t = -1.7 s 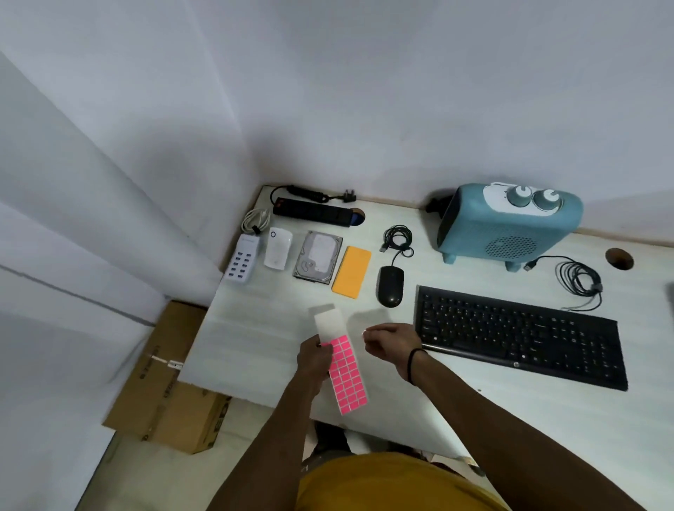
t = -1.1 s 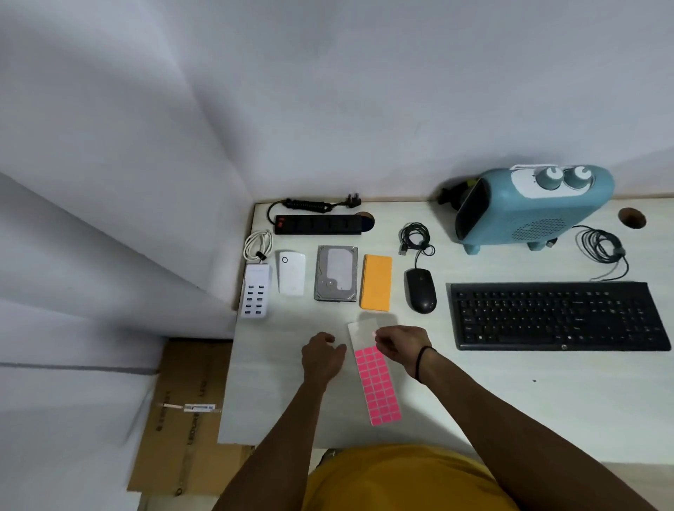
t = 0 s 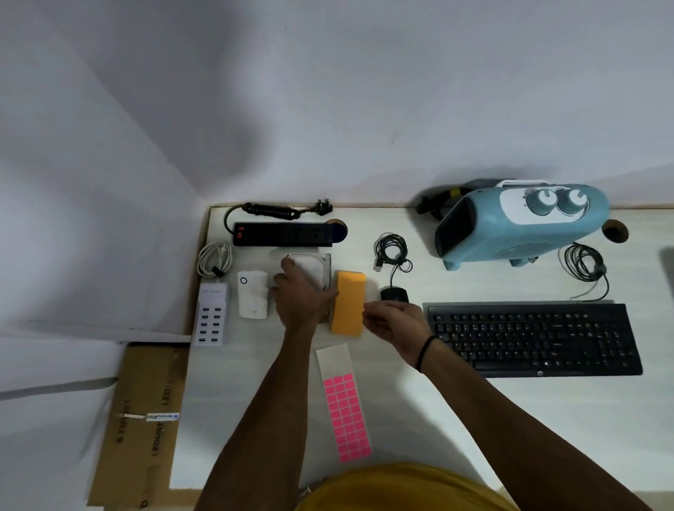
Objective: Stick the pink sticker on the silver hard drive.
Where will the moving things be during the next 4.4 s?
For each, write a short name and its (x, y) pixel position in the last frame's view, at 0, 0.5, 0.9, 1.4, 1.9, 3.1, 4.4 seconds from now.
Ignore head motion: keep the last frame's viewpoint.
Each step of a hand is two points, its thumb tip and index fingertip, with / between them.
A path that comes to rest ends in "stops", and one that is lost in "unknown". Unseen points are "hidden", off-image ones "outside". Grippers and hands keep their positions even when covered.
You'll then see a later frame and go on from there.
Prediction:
silver hard drive: (309, 274) (328, 304) (337, 315) (347, 309) (351, 307) (306, 340) (309, 297)
pink sticker: hidden (352, 309) (400, 321) (379, 354) hidden (317, 372) (309, 326)
left hand: (340, 287)/(290, 264) (332, 288)/(346, 291) (331, 314)/(312, 292) (347, 311)/(321, 287) (347, 310)/(323, 286) (310, 349)/(285, 319) (295, 306)/(294, 296)
right hand: (366, 310)/(366, 308) (361, 315)/(354, 306) (400, 316)/(396, 315) (381, 349)/(391, 321) (373, 349)/(403, 304) (329, 353)/(329, 348) (325, 314)/(329, 315)

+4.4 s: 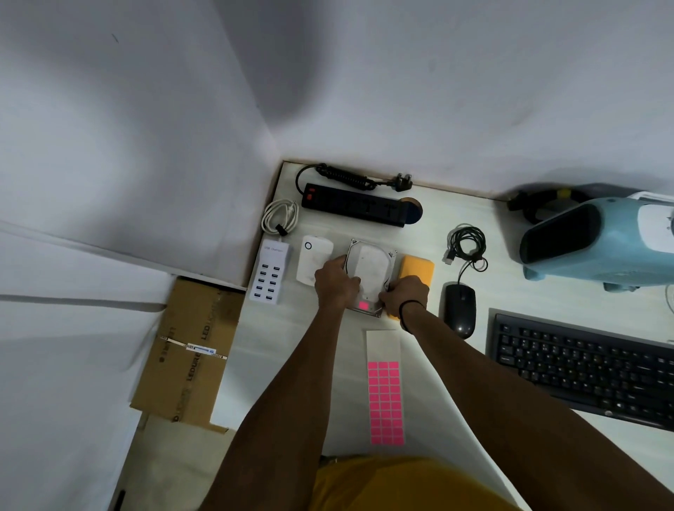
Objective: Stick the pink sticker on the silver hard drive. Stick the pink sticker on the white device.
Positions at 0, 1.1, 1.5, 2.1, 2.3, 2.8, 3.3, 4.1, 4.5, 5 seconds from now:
sheet of pink stickers: (384, 388) (384, 388) (387, 390) (382, 370) (390, 371) (413, 388) (385, 395) (375, 397) stops
small white device with ring button: (313, 260) (313, 260) (313, 260) (313, 260) (313, 260) (313, 260) (313, 260) (313, 260) (313, 260) (328, 262)
pink sticker: hidden hidden hidden (395, 356) (410, 360) (442, 384) (441, 392) hidden hidden (374, 287)
left hand: (354, 283)/(354, 272) (379, 370)/(380, 351) (380, 403)/(380, 377) (386, 371)/(378, 359) (396, 369)/(393, 361) (420, 385)/(424, 380) (391, 396)/(393, 391) (332, 336)/(327, 329) (334, 269)/(294, 249) (355, 273)/(323, 248)
right hand: (381, 296)/(385, 298) (413, 357)/(416, 348) (394, 374)/(399, 380) (394, 363)/(400, 351) (410, 366)/(419, 354) (434, 386)/(436, 372) (439, 387)/(442, 386) (391, 352)/(391, 350) (365, 305)/(368, 298) (376, 291)/(376, 288)

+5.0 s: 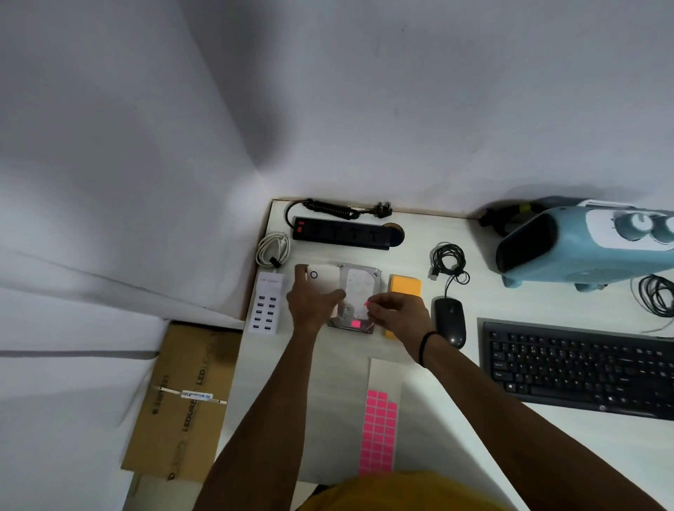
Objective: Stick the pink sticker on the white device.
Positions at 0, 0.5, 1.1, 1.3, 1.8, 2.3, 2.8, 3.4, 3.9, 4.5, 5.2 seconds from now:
small white device with ring button: (322, 287) (390, 325) (405, 345) (409, 351) (386, 350) (330, 330) (312, 293) (307, 290) stops
pink sticker: (368, 303) (408, 315) (417, 331) (420, 336) (400, 339) (338, 319) (319, 282) (314, 278) stops
left hand: (348, 294)/(316, 274) (414, 342)/(388, 299) (431, 368)/(412, 324) (432, 362)/(421, 328) (393, 343)/(386, 327) (327, 327)/(317, 315) (315, 295)/(301, 276) (309, 305)/(286, 282) (368, 383)/(373, 368) (372, 447)/(378, 412) (375, 405)/(367, 393)
right hand: (369, 308)/(369, 305) (411, 321)/(442, 307) (424, 345)/(455, 334) (427, 352)/(436, 336) (407, 355)/(411, 342) (344, 338)/(346, 326) (323, 303)/(326, 287) (336, 305)/(333, 284) (402, 392)/(394, 367) (396, 412)/(396, 414) (393, 404)/(398, 400)

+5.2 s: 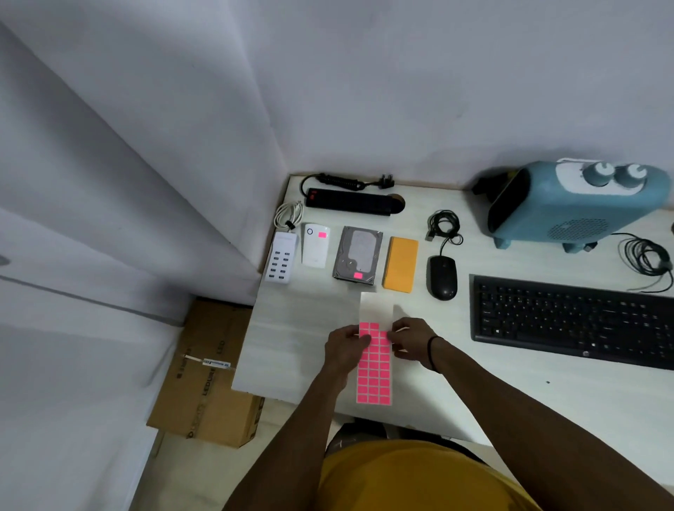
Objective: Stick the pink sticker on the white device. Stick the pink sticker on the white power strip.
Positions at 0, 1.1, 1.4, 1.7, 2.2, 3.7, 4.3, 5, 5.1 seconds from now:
sheet of pink stickers: (375, 349) (413, 347) (411, 357) (387, 354) (367, 360) stops
white USB power strip: (280, 257) (280, 257) (280, 257) (280, 257) (280, 257) (258, 243) (313, 265) (315, 281) (318, 287)
pink sticker: (374, 326) (412, 324) (410, 338) (409, 325) (367, 307) (308, 234) (298, 244) (300, 260) (302, 265)
pink sticker: hidden hidden hidden (380, 336) (356, 339) stops
left hand: (370, 335)/(364, 330) (408, 337)/(414, 333) (404, 350)/(409, 345) (383, 350)/(383, 343) (339, 335)/(340, 335) (245, 241)/(269, 232) (295, 265)/(316, 246) (302, 271)/(325, 258) (307, 262)/(334, 261)
right hand: (386, 334)/(390, 332) (412, 328)/(409, 318) (415, 335)/(408, 335) (411, 328)/(411, 323) (365, 314)/(366, 312) (312, 238)/(307, 231) (303, 243)/(318, 224) (303, 255)/(330, 254) (306, 260)/(331, 259)

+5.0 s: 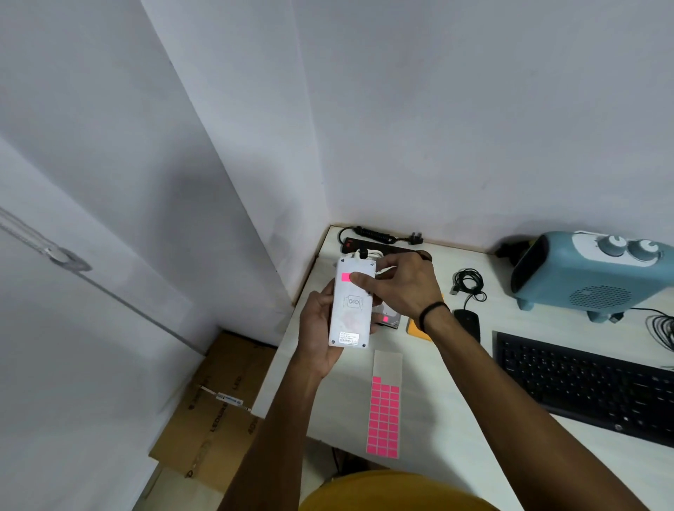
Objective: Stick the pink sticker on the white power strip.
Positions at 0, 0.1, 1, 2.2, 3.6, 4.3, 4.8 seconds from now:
sheet of pink stickers: (385, 405) (385, 405) (385, 405) (385, 405) (385, 405) (387, 406) (382, 382)
white USB power strip: (353, 302) (355, 307) (342, 315) (314, 294) (312, 301) stops
pink sticker: (345, 277) (346, 283) (349, 292) hidden hidden hidden hidden
pink sticker: (377, 379) (377, 379) (377, 379) (377, 379) (377, 379) (377, 380) (373, 358)
left hand: (345, 289)/(362, 285) (350, 282)/(370, 288) (335, 296)/(355, 297) (327, 297)/(306, 286) (376, 399)/(382, 383) (377, 412)/(382, 386) (376, 366)/(366, 359)
right hand: (349, 273)/(369, 279) (350, 279)/(369, 283) (373, 260)/(370, 268) (330, 250)/(333, 249) (401, 372)/(415, 371) (396, 380)/(400, 386) (401, 358)/(399, 364)

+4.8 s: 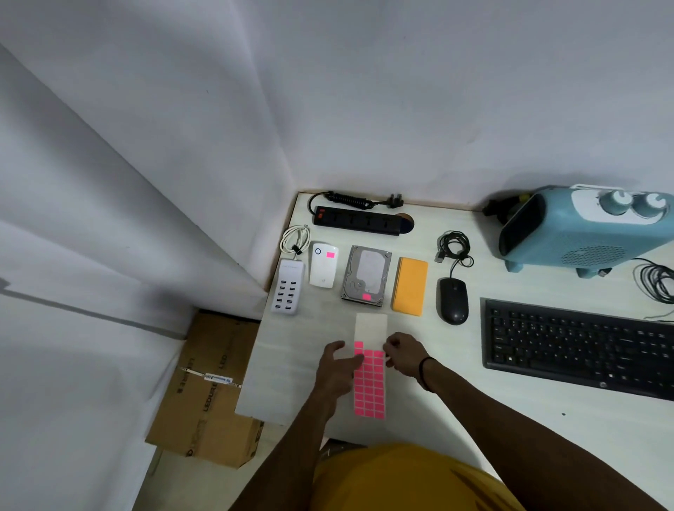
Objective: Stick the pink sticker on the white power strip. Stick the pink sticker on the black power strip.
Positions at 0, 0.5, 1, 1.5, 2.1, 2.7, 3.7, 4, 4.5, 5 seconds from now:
sheet of pink stickers: (370, 366) (376, 349) (375, 370) (353, 381) (356, 370) stops
black power strip: (357, 220) (357, 220) (357, 220) (357, 220) (357, 220) (358, 219) (382, 184) (369, 176) (387, 228) (394, 228)
pink sticker: (358, 345) (366, 330) (374, 339) (388, 345) hidden hidden hidden (416, 189) (404, 192) (405, 186)
left hand: (362, 356)/(351, 347) (369, 340)/(368, 334) (372, 349)/(376, 343) (343, 371)/(345, 367) (343, 303)/(338, 295) (348, 227)/(361, 195) (374, 203)/(377, 182) (386, 194)/(385, 186) (381, 192)/(413, 220) (394, 192)/(420, 210)
right hand: (387, 344)/(386, 351) (369, 331)/(368, 326) (377, 342)/(376, 338) (389, 349)/(390, 347) (380, 311)/(380, 310) (386, 236)/(385, 236) (406, 214)/(406, 212) (415, 195)/(420, 184) (408, 191)/(408, 188) (408, 186)/(446, 160)

